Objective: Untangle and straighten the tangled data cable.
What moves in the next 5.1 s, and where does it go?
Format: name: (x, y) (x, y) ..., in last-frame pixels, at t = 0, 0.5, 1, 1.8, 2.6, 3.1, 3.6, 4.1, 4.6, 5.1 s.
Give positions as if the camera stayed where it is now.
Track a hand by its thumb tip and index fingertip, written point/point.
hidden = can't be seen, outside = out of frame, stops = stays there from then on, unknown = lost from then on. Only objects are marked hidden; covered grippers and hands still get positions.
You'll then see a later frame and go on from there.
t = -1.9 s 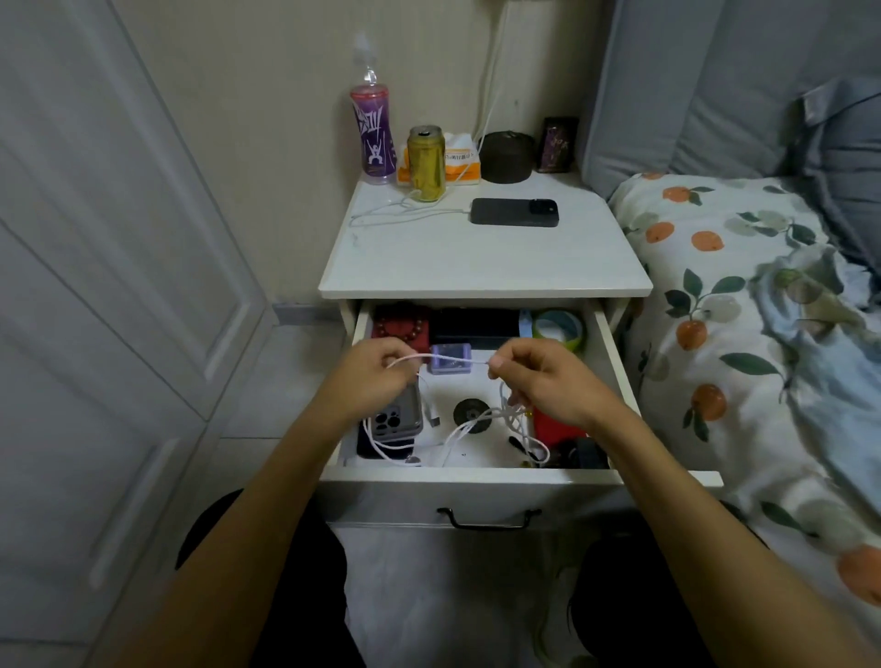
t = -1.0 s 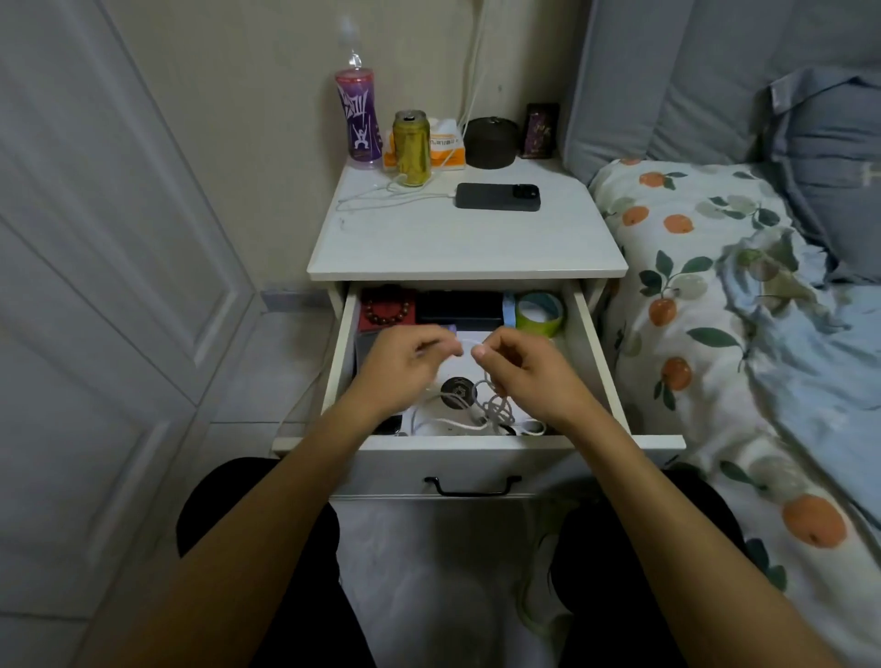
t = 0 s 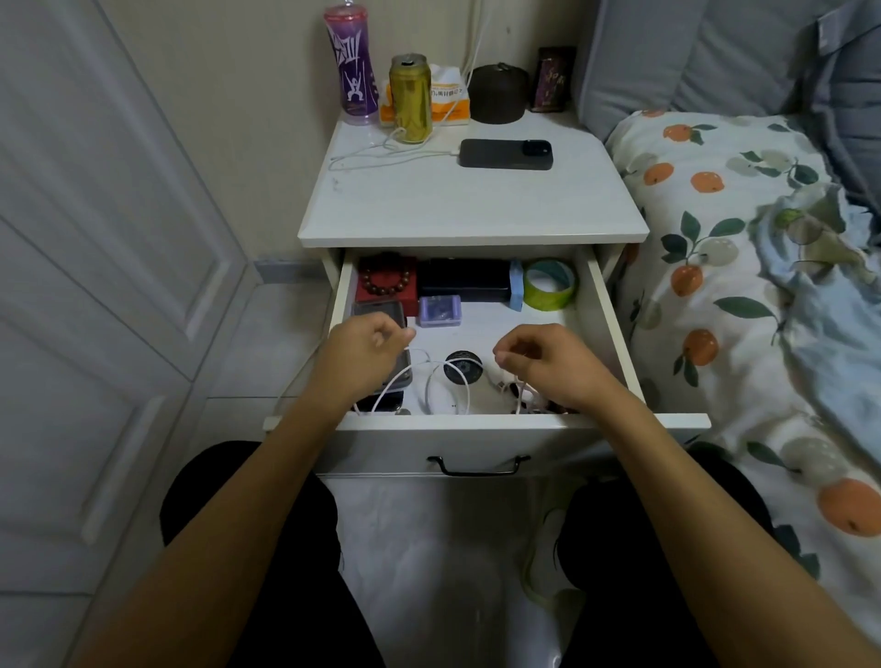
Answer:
white data cable: (452, 366) (470, 380) (480, 269) outside hidden hidden (450, 295) (441, 400) (433, 356) (428, 346)
left hand: (410, 325)/(405, 342) (504, 311)/(508, 337) (391, 246)/(408, 270) outside unknown
right hand: (501, 355)/(495, 358) (524, 321)/(518, 300) (534, 277)/(525, 307) unknown

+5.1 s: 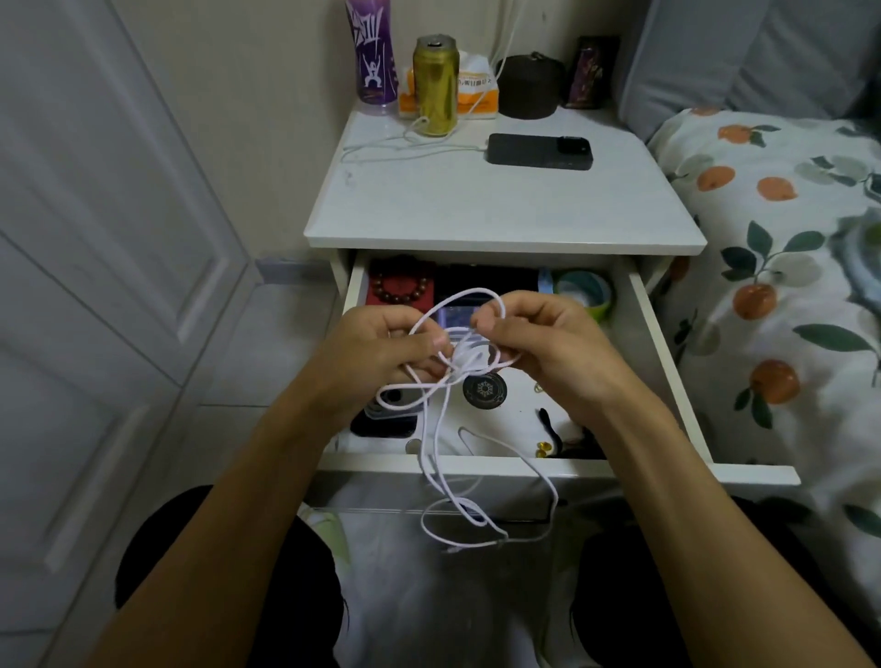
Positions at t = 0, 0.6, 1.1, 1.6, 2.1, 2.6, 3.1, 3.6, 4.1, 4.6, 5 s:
white data cable: (457, 372) (455, 396) (481, 432) (467, 429) (476, 427) (482, 452) (486, 511) (569, 647) outside (453, 657) (472, 644)
left hand: (439, 338)/(445, 349) (439, 349)/(443, 357) (436, 330)/(430, 345) (416, 324)/(423, 338) (410, 319)/(432, 330) (406, 300)/(424, 318) (388, 368)/(406, 389) (323, 381)/(363, 417) (370, 539)/(394, 578) (398, 473)/(427, 504) (323, 453)/(339, 456)
right hand: (474, 326)/(471, 326) (561, 284)/(587, 327) (537, 347)/(511, 356) (484, 356)/(489, 382) (487, 352)/(476, 381) (492, 371)/(467, 326) (491, 459)/(484, 443) (583, 574)/(553, 522) (522, 623)/(489, 630) (450, 580)/(444, 522) (484, 527)/(481, 564)

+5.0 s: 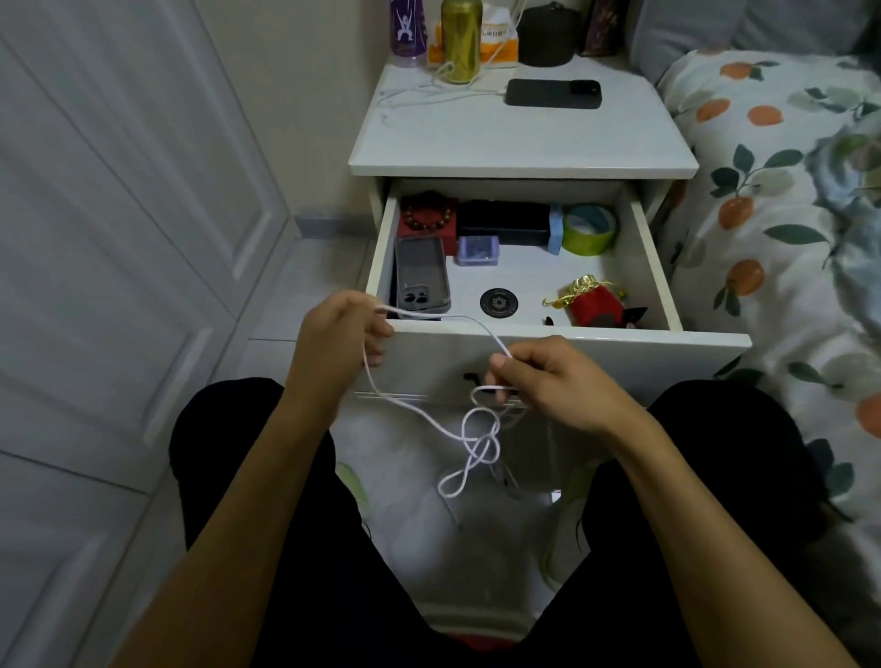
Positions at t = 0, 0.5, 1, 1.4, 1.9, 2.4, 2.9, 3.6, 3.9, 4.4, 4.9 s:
white data cable: (480, 438) (515, 451) (519, 429) (488, 390) (506, 426) (469, 410) (473, 347) (478, 368) (478, 367) (454, 370) (473, 365)
left hand: (372, 305)/(384, 308) (400, 323)/(406, 314) (451, 351)/(457, 349) (403, 298)/(421, 312) (491, 351)/(497, 357) (469, 343)/(469, 358) (431, 340)/(430, 356) (450, 349)/(455, 343) (459, 353)/(464, 349) (455, 351)/(468, 359) (428, 332)/(440, 341)
right hand: (491, 357)/(489, 388) (495, 357)/(493, 383) (474, 350)/(483, 381) (515, 321)/(508, 312) (537, 302)/(534, 292) (482, 357)/(482, 385) (492, 371)/(485, 362) (499, 367)/(478, 350) (503, 356)/(483, 351) (467, 375)/(469, 364) (504, 359)/(504, 362)

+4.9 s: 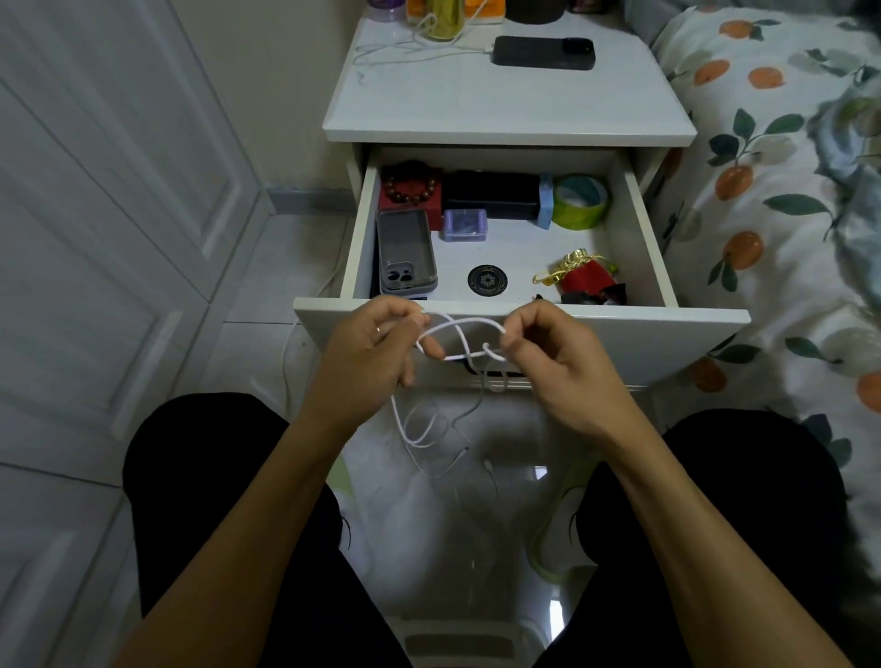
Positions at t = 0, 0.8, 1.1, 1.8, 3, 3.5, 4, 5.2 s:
white data cable: (465, 347) (474, 358) (455, 371) (441, 375) (463, 385) (436, 377) (498, 384) (459, 405)
left hand: (416, 313)/(429, 322) (426, 322)/(433, 333) (449, 327)/(456, 331) (412, 314)/(418, 322) (420, 342)/(426, 351) (400, 334)/(407, 344) (434, 341)/(442, 350) (446, 332)/(450, 351)
right hand: (499, 341)/(499, 343) (510, 317)/(499, 321) (458, 348)/(475, 363) (527, 314)/(536, 333) (517, 321)/(515, 352) (522, 337)/(527, 367) (512, 340)/(510, 359) (528, 346)/(512, 327)

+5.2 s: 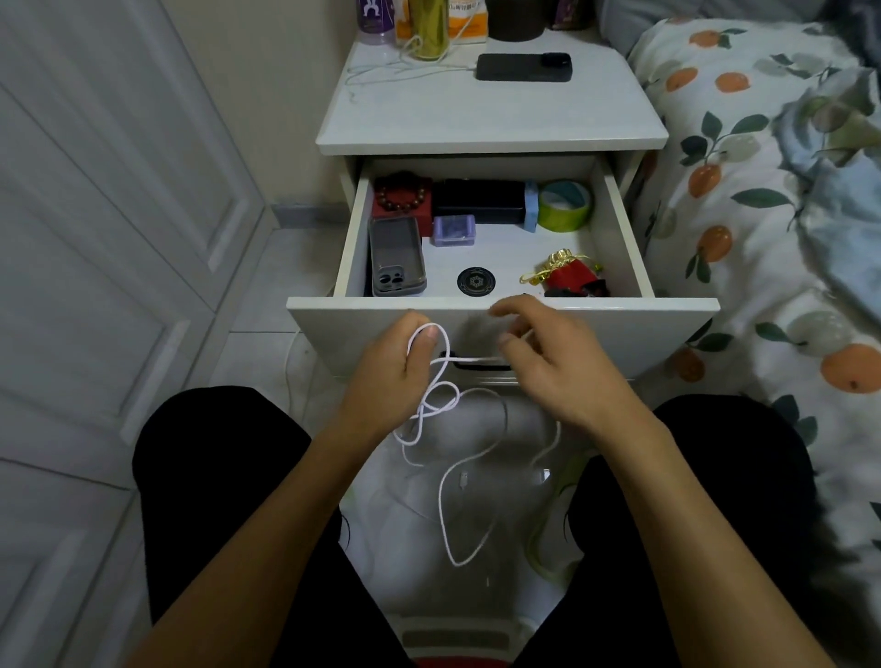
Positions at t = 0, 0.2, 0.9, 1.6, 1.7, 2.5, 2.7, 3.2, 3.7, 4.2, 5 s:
white data cable: (440, 393) (432, 396) (429, 390) (427, 376) (432, 375) (444, 367) (437, 349) (448, 369) (445, 387) stops
left hand: (427, 324)/(433, 344) (433, 320)/(438, 339) (397, 330)/(413, 354) (412, 348)/(375, 389) (427, 360)/(390, 383) (428, 357)/(431, 359) (375, 329)/(386, 339) (457, 378)/(445, 376) (427, 354)/(428, 369) (389, 373)/(386, 374) (422, 356)/(425, 343)
right hand: (502, 334)/(488, 318) (457, 360)/(469, 380) (457, 384)/(451, 385) (452, 360)/(447, 352) (452, 360)/(444, 360) (463, 354)/(463, 387) (481, 345)/(483, 379) (467, 352)/(465, 384) (479, 357)/(475, 387) (491, 353)/(492, 382) (476, 352)/(479, 381)

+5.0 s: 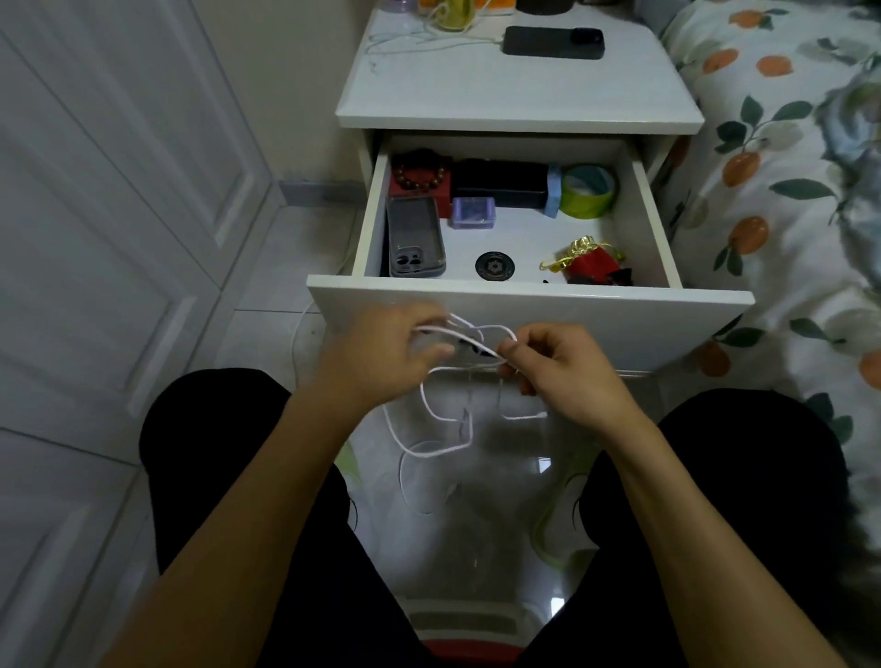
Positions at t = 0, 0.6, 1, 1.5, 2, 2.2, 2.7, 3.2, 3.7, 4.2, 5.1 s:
white data cable: (468, 369) (473, 381) (477, 370) (473, 390) (480, 376) (482, 338) (496, 385) (500, 376) (495, 388) (519, 315) (447, 499)
left hand: (446, 341)/(448, 328) (477, 375)/(482, 371) (475, 366)/(479, 370) (370, 392)/(367, 386) (487, 325)/(473, 349) (465, 284)/(446, 338) (482, 344)/(472, 366) (458, 370)/(473, 369) (480, 378)/(475, 354) (481, 325)/(481, 341) (463, 412)/(466, 425)
right hand: (503, 338)/(504, 368) (496, 346)/(494, 367) (502, 345)/(498, 365) (550, 324)/(532, 337) (539, 321)/(520, 331) (542, 310)/(524, 322) (504, 295)/(501, 337) (523, 365)/(527, 363) (516, 372)/(499, 364) (565, 350)/(546, 352) (468, 403)/(474, 427)

